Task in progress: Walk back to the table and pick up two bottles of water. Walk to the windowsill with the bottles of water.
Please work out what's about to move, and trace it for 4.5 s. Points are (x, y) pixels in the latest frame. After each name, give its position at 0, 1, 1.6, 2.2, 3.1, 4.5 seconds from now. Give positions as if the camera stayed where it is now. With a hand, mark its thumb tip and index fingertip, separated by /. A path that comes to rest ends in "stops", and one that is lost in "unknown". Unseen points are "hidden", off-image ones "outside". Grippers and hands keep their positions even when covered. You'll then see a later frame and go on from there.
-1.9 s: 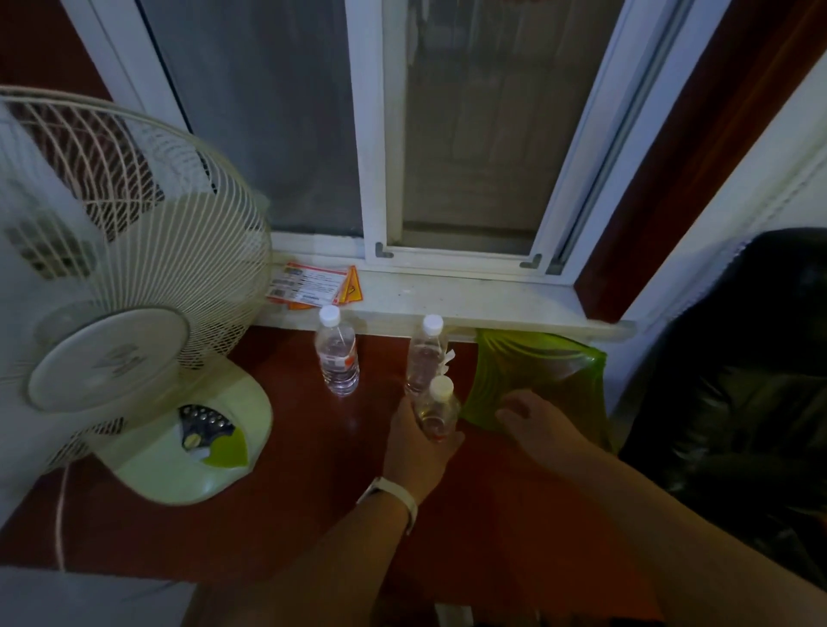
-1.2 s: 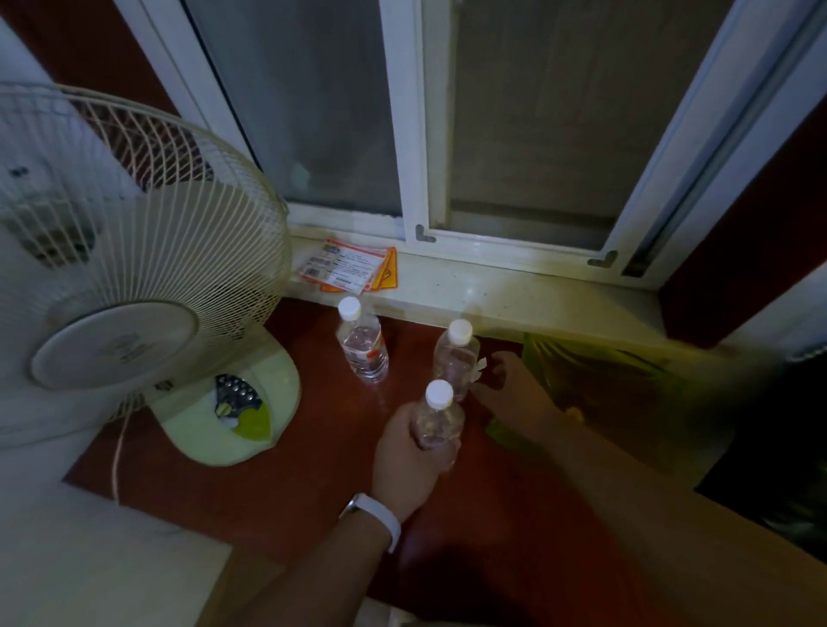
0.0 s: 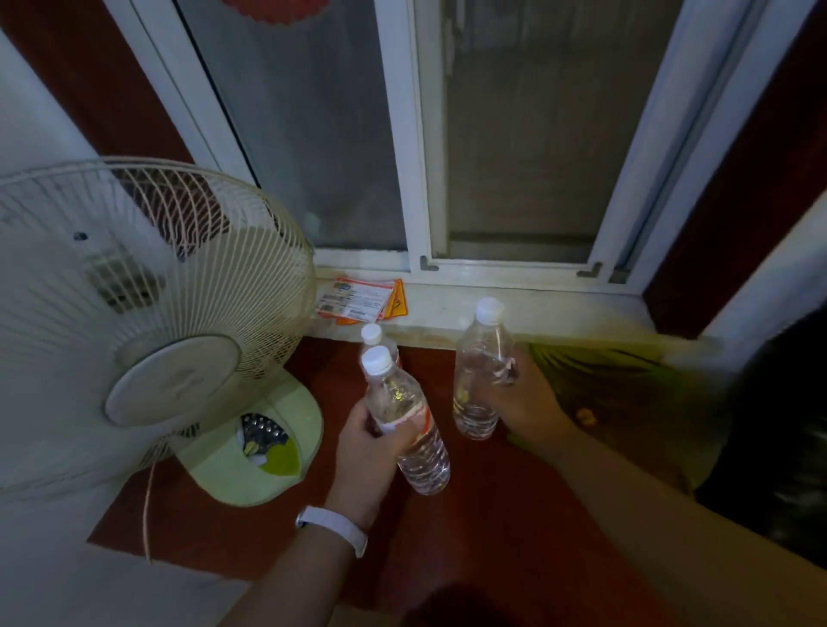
water bottle with red and white label: (406, 421) outside hidden hidden hidden hidden
clear water bottle with torn label: (482, 371) outside hidden hidden hidden hidden
left hand: (419, 424)/(402, 399) outside unknown
right hand: (461, 385)/(477, 354) outside unknown

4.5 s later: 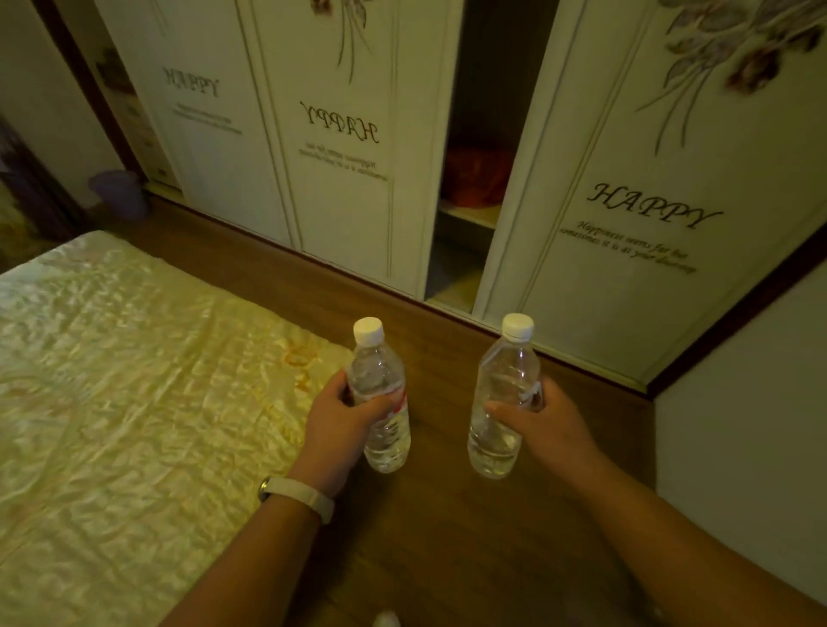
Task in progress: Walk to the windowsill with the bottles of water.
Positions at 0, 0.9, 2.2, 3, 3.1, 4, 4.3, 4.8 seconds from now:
water bottle with red and white label: (379, 397) (424, 235) (335, 144) (265, 119) (253, 120) (137, 92) (112, 83) (71, 60)
clear water bottle with torn label: (504, 398) (488, 231) (374, 130) (297, 113) (285, 113) (178, 82) (149, 79) (107, 62)
left hand: (401, 401)/(386, 375) (437, 234)/(425, 223) (342, 138)/(329, 135) (271, 115)/(256, 114) (259, 116)/(244, 116) (144, 88)/(130, 87) (118, 80)/(106, 79) (78, 57)/(63, 57)
right hand: (488, 404)/(502, 378) (480, 228)/(488, 220) (369, 132)/(370, 124) (294, 112)/(290, 112) (283, 112)/(279, 112) (174, 82)/(173, 81) (145, 78)/(142, 77) (102, 62)/(98, 59)

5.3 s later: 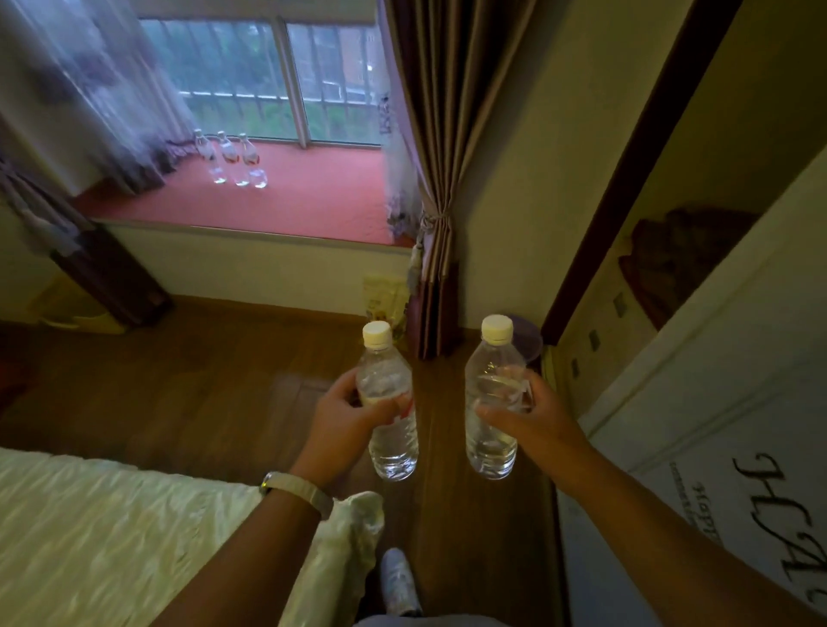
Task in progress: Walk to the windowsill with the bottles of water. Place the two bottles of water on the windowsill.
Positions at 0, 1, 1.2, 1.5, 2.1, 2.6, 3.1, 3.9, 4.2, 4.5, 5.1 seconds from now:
water bottle with red and white label: (388, 403) (298, 202) (288, 173) (255, 154) (161, 150) (122, 135) (136, 123) (163, 124) (172, 140) (177, 147) (191, 165)
clear water bottle with torn label: (494, 399) (361, 195) (344, 163) (312, 147) (226, 136) (196, 129) (194, 126) (201, 119) (202, 128) (208, 146) (220, 170)
left hand: (406, 406)/(391, 372) (311, 196)/(296, 189) (300, 166)/(283, 164) (265, 149)/(249, 146) (169, 144)/(158, 139) (130, 130)/(120, 125) (145, 121)/(136, 119) (170, 126)/(165, 120) (177, 141)/(174, 138) (184, 149)/(177, 144) (196, 168)/(190, 163)
right hand: (476, 409)/(492, 370) (351, 196)/(356, 185) (336, 163)/(338, 156) (306, 147)/(304, 144) (217, 138)/(221, 130) (186, 131)/(193, 124) (185, 127)/(190, 121) (195, 122)/(200, 114) (192, 127)/(202, 124) (195, 141)/(213, 146) (210, 172)/(223, 165)

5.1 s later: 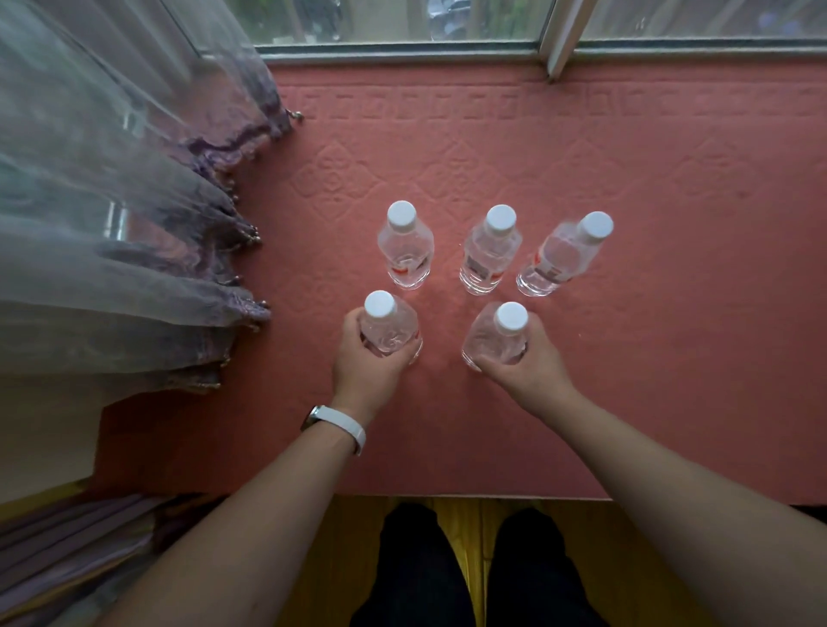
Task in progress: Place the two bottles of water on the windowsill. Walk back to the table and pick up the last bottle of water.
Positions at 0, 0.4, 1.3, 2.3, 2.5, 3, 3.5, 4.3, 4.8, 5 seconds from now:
water bottle with red and white label: (389, 328) (393, 339) (410, 336) (410, 336) hidden hidden hidden hidden hidden hidden
clear water bottle with torn label: (495, 336) (487, 336) (509, 346) (509, 346) hidden hidden hidden hidden hidden hidden
left hand: (418, 345)/(378, 314) (426, 357)/(382, 321) (430, 477)/(419, 428) unknown
right hand: (475, 360)/(502, 323) (467, 363)/(492, 320) (602, 442)/(614, 397) unknown

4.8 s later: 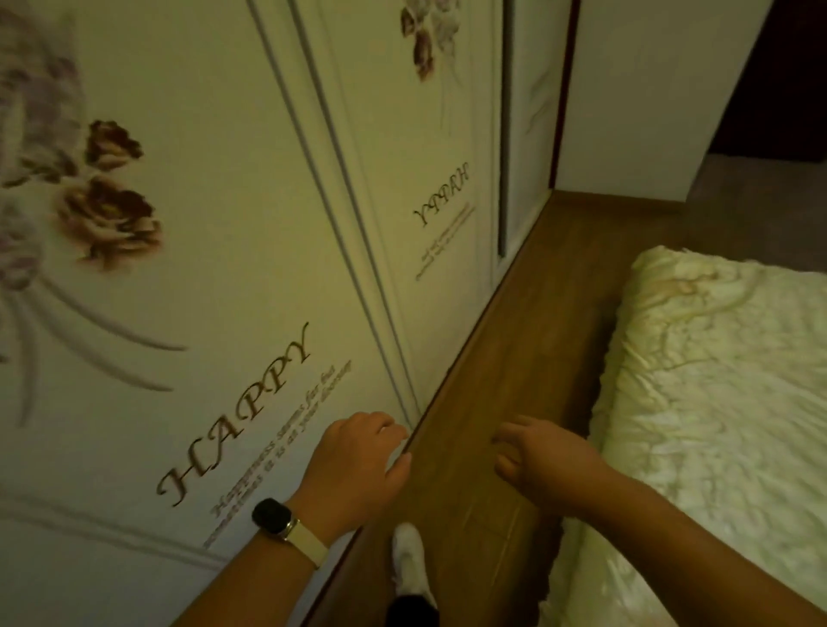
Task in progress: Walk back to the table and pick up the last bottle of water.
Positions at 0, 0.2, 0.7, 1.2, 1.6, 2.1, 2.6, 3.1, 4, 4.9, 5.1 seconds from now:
left hand: (407, 458)/(401, 448) (419, 384)/(416, 378) (451, 237)/(453, 239) (552, 183)/(553, 183) (599, 140)/(598, 142) (598, 97)/(597, 110) (605, 80)/(608, 82) (660, 51)/(661, 52) (762, 19)/(762, 25) outside outside
right hand: (489, 451)/(490, 442) (483, 389)/(485, 384) (494, 241)/(501, 246) (579, 191)/(586, 196) (616, 139)/(617, 142) (615, 105)/(617, 109) (627, 80)/(630, 83) (691, 51)/(693, 54) (792, 16)/(803, 18) outside outside

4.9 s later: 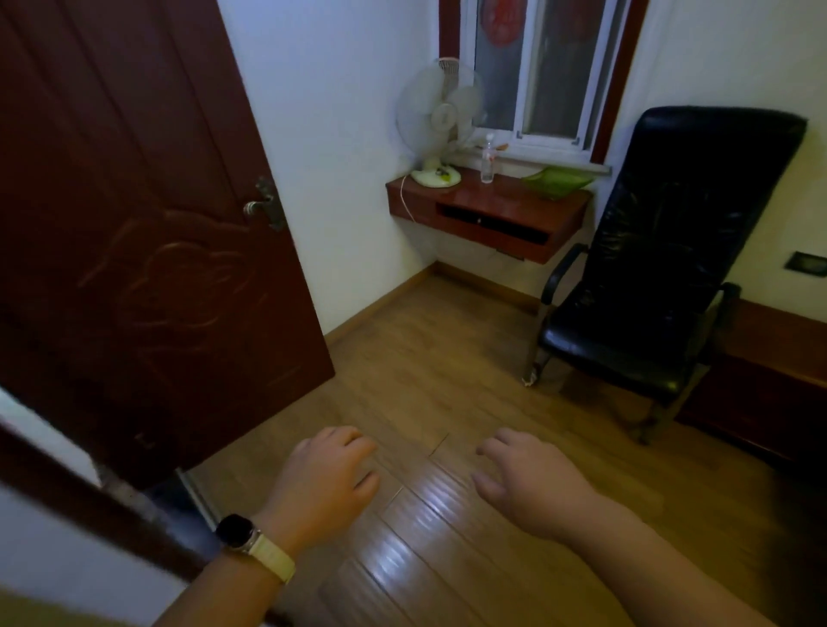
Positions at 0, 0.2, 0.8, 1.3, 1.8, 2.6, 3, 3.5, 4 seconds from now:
left hand: (382, 463)/(383, 438) (422, 377)/(420, 356) (457, 274)/(451, 276) (457, 204)/(459, 199) (461, 181)/(460, 177) (473, 156)/(473, 156) (466, 155)/(467, 153) (480, 160)/(476, 159) (492, 159)/(487, 154)
right hand: (468, 469)/(469, 447) (499, 371)/(500, 358) (506, 276)/(509, 271) (496, 199)/(501, 197) (489, 184)/(491, 184) (498, 156)/(500, 159) (490, 155)/(494, 159) (495, 160)/(494, 165) (495, 166)/(493, 172)

